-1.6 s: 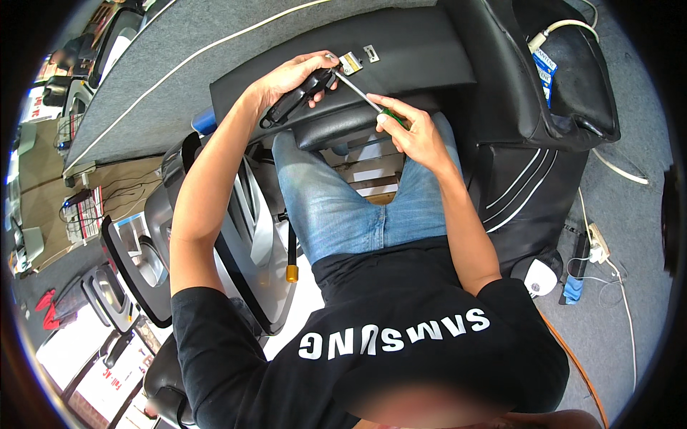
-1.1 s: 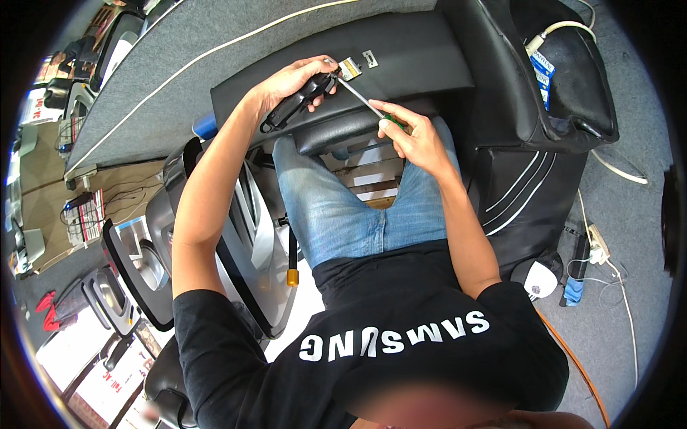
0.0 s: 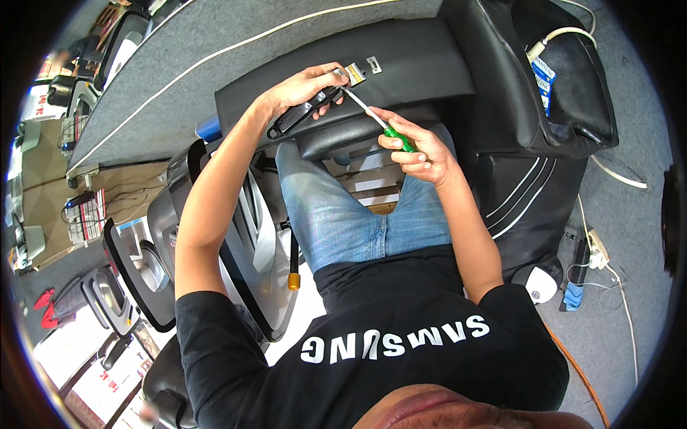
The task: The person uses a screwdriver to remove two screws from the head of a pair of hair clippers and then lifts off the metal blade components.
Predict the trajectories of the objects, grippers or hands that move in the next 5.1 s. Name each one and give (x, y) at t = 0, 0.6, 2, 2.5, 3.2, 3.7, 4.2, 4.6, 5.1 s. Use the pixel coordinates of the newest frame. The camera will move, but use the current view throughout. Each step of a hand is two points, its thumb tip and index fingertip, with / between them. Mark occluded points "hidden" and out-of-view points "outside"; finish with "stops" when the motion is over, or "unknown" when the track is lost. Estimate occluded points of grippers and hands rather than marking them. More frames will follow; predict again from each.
right hand: (395, 121)/(371, 111) (388, 123)/(387, 108) (382, 124)/(385, 105) (383, 122)/(390, 105) (379, 126)/(387, 104) stops

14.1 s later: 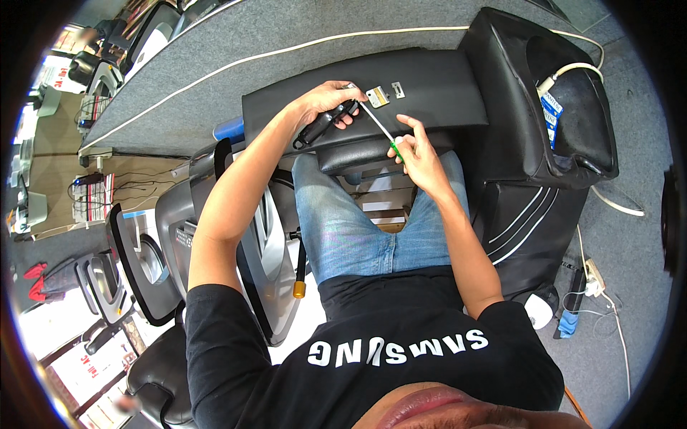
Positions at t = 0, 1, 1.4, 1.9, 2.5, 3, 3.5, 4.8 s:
green-handled screwdriver: (392, 139) (393, 138) (391, 138) (391, 137) (390, 132) (382, 96) stops
left hand: (367, 97)/(361, 101) (366, 96)/(361, 102) (367, 95)/(360, 101) (366, 96)/(360, 100) (364, 91)/(362, 97) (366, 84)/(366, 91) (371, 81)/(366, 93) (372, 81)/(366, 91)
right hand: (393, 142)/(399, 120) (391, 143)/(398, 118) (389, 142)/(398, 118) (389, 141)/(398, 117) (387, 138)/(387, 133) (363, 94)/(367, 100) (365, 92)/(369, 99) (363, 94)/(369, 94)

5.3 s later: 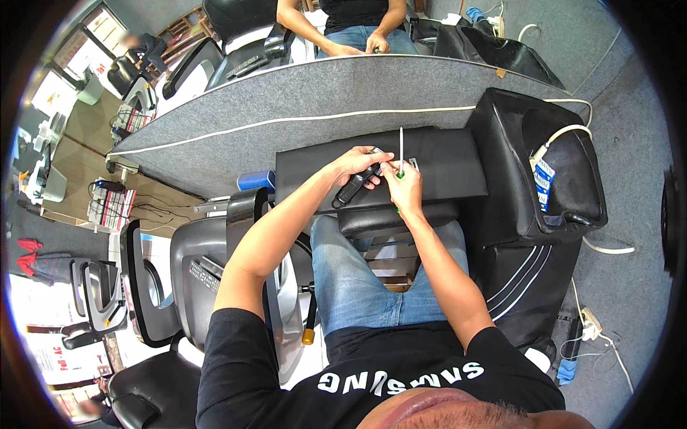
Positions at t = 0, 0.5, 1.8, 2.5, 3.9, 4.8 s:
green-handled screwdriver: (401, 168) (402, 169) (448, 157) (444, 162) (406, 169) (401, 165)
left hand: (393, 154)/(386, 164) (392, 154)/(385, 162) (391, 153)/(381, 159) (392, 154)/(381, 161) (385, 138)/(386, 162) (381, 144)/(389, 165)
right hand: (382, 165)/(387, 170) (382, 164)/(386, 170) (435, 161)/(441, 163) (431, 164)/(438, 167) (392, 170)/(396, 163) (386, 163)/(393, 161)

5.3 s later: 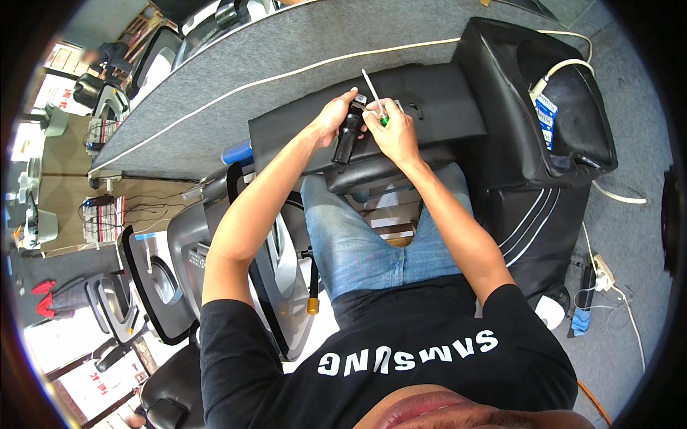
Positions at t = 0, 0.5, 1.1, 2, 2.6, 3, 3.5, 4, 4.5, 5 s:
black hair clippers: (350, 131) (348, 132) (349, 133) (351, 135) (354, 138) (353, 141) (343, 140) (344, 152) (358, 142) (347, 142)
green-handled screwdriver: (382, 113) (444, 104) (403, 102) (395, 109) (395, 110) (395, 111) (401, 130) (378, 115) (403, 111) (426, 111)
small metal spring clip: (371, 108) (427, 97) (429, 103) (429, 103) (429, 103) (429, 103) (429, 103) (429, 103) (429, 103) hidden
small whitish blade piece: (361, 99) (361, 101) (365, 103) (371, 105) (373, 110) (373, 112) (355, 109) (351, 114) (376, 100) (407, 109)
left hand: (356, 89)/(368, 109) (358, 94)/(368, 110) (362, 94)/(372, 111) (365, 95)/(378, 112) (372, 99)/(381, 111) (373, 101)/(380, 112) (352, 98)/(361, 114) (347, 98)/(363, 110) stops
right hand: (366, 112)/(372, 110) (430, 104)/(439, 103) (385, 106)/(388, 98) (373, 107)/(374, 107) (376, 111)/(377, 109) (377, 112)/(377, 110) (381, 130)/(382, 124) (354, 112)/(359, 108) (364, 103)/(369, 100) (410, 107)/(414, 109)

